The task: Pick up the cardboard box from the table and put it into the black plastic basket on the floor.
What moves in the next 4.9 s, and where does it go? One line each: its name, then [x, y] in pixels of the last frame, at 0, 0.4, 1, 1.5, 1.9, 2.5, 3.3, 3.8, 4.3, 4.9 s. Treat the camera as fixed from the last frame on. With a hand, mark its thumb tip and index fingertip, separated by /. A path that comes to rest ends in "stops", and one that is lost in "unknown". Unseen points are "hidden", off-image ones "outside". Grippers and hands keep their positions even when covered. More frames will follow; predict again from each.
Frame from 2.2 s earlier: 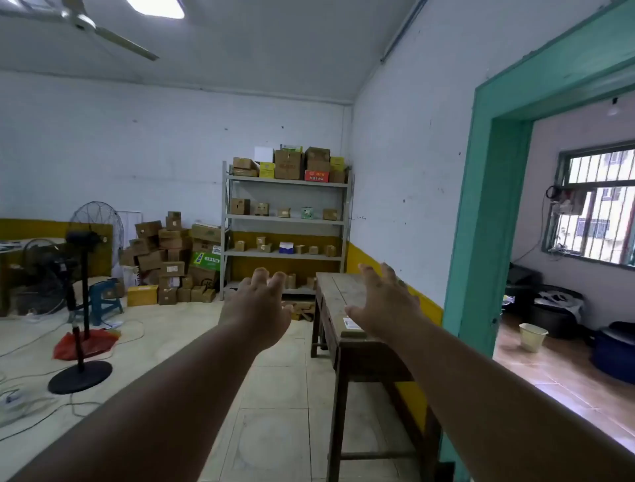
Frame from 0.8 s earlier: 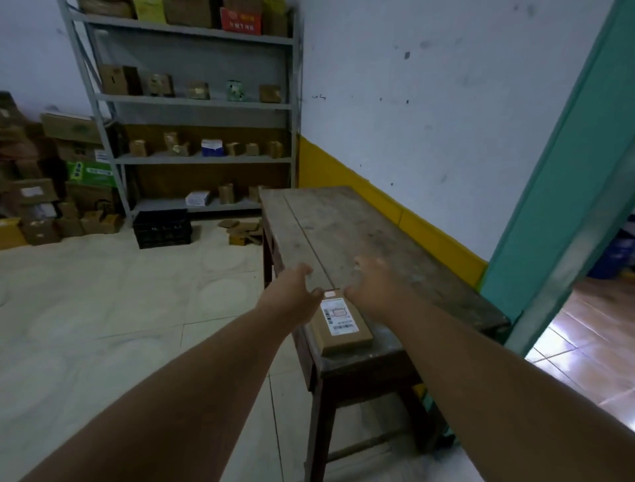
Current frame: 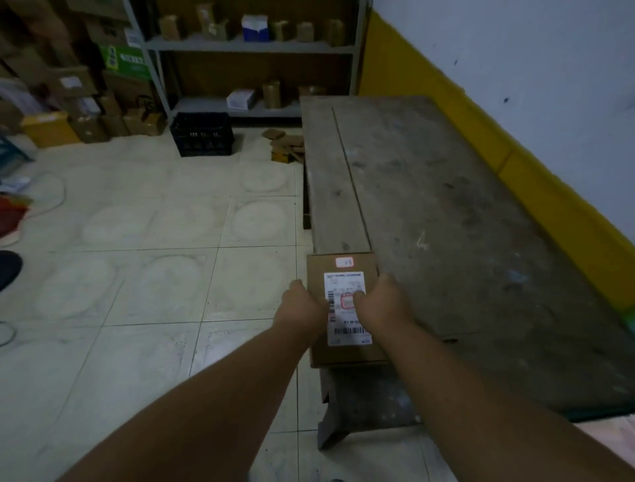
flat cardboard box with red-stamped label: [344, 308] [209, 200] [86, 97] [121, 41] [134, 44] [164, 22] [161, 0] [161, 22] [180, 78] [198, 131]
left hand: [325, 300]/[308, 284] [173, 183]/[169, 169] [46, 75]/[62, 95] [91, 23]/[101, 39] [112, 29]/[120, 42] [149, 9]/[154, 20] outside [149, 11]/[152, 14] [165, 75]/[166, 81] [195, 131]/[191, 131]
right hand: [359, 289]/[371, 285] [225, 176]/[238, 173] [101, 70]/[115, 87] [130, 20]/[139, 34] [143, 28]/[148, 38] [170, 10]/[175, 18] outside [166, 15]/[173, 20] [189, 75]/[196, 79] [205, 131]/[210, 131]

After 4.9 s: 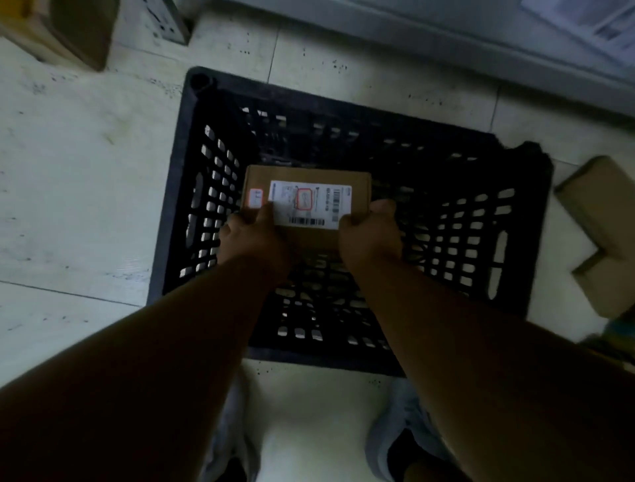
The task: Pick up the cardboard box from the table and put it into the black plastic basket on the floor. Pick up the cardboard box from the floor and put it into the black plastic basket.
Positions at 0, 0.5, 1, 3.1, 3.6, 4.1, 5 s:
flat cardboard box with red-stamped label: [307, 207] [298, 189] stops
flat cardboard box with label and small sticker: [614, 206] [614, 206] [614, 206] [614, 206] [614, 206] [602, 209] outside
left hand: [294, 239]/[268, 195] [309, 216]/[261, 175] [303, 216]/[300, 172] unknown
right hand: [346, 215]/[368, 208] [311, 220]/[332, 191] [345, 221]/[358, 174] unknown

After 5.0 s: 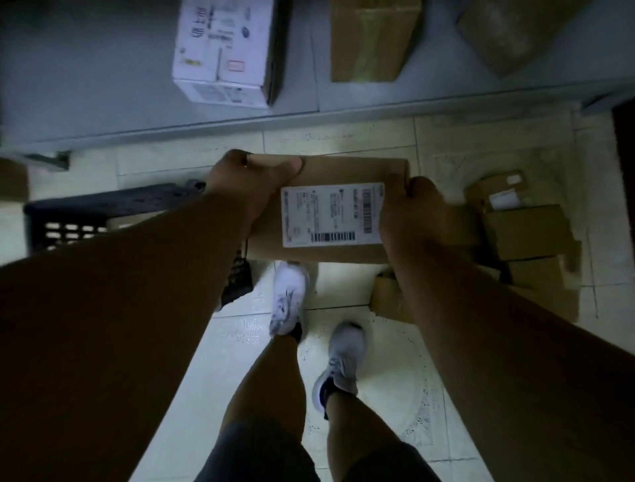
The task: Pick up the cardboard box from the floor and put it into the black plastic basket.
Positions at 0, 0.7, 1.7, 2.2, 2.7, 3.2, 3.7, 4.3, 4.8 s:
flat cardboard box with label and small sticker: [327, 210] [153, 310] [161, 275] [164, 276] [144, 276] stops
left hand: [302, 157]/[272, 167] [90, 283]/[80, 287] [124, 271]/[129, 264] [140, 279]/[136, 269] [108, 282]/[111, 272] outside [59, 365]/[72, 329] [435, 481]/[450, 426] [479, 365]/[482, 323]
right hand: [402, 164]/[394, 196] [186, 263]/[201, 281] [167, 262]/[187, 254] [163, 265]/[172, 255] [125, 277]/[132, 260] [25, 296]/[48, 259] [107, 360]/[136, 316] [445, 472]/[528, 452] [478, 372]/[544, 363]

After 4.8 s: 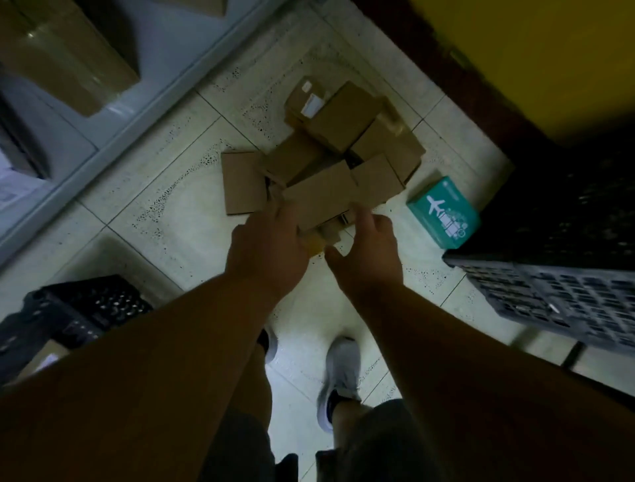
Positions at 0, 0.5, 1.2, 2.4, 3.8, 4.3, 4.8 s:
flat cardboard box with white label: [319, 196] [319, 196] [319, 184] [92, 211] [32, 401] [54, 373] [38, 385]
left hand: [308, 239]/[294, 209] [307, 201]/[303, 186] [294, 172]/[286, 179] [45, 226]/[86, 232] [20, 437]/[25, 433] unknown
right hand: [322, 244]/[353, 200] [315, 204]/[329, 205] [330, 192]/[336, 199] [92, 165]/[67, 201] [32, 392]/[49, 377] [60, 357]/[67, 344] [41, 370]/[40, 351]

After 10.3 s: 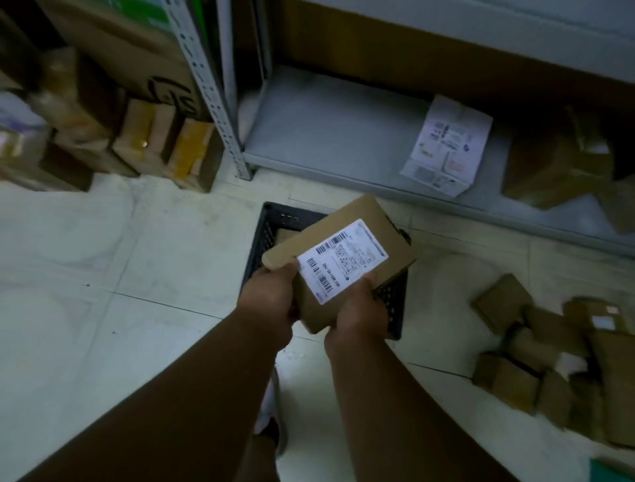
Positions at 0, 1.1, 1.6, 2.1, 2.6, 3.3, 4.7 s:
flat cardboard box with white label: [339, 261] hidden hidden [305, 291] [305, 291] [305, 291] hidden

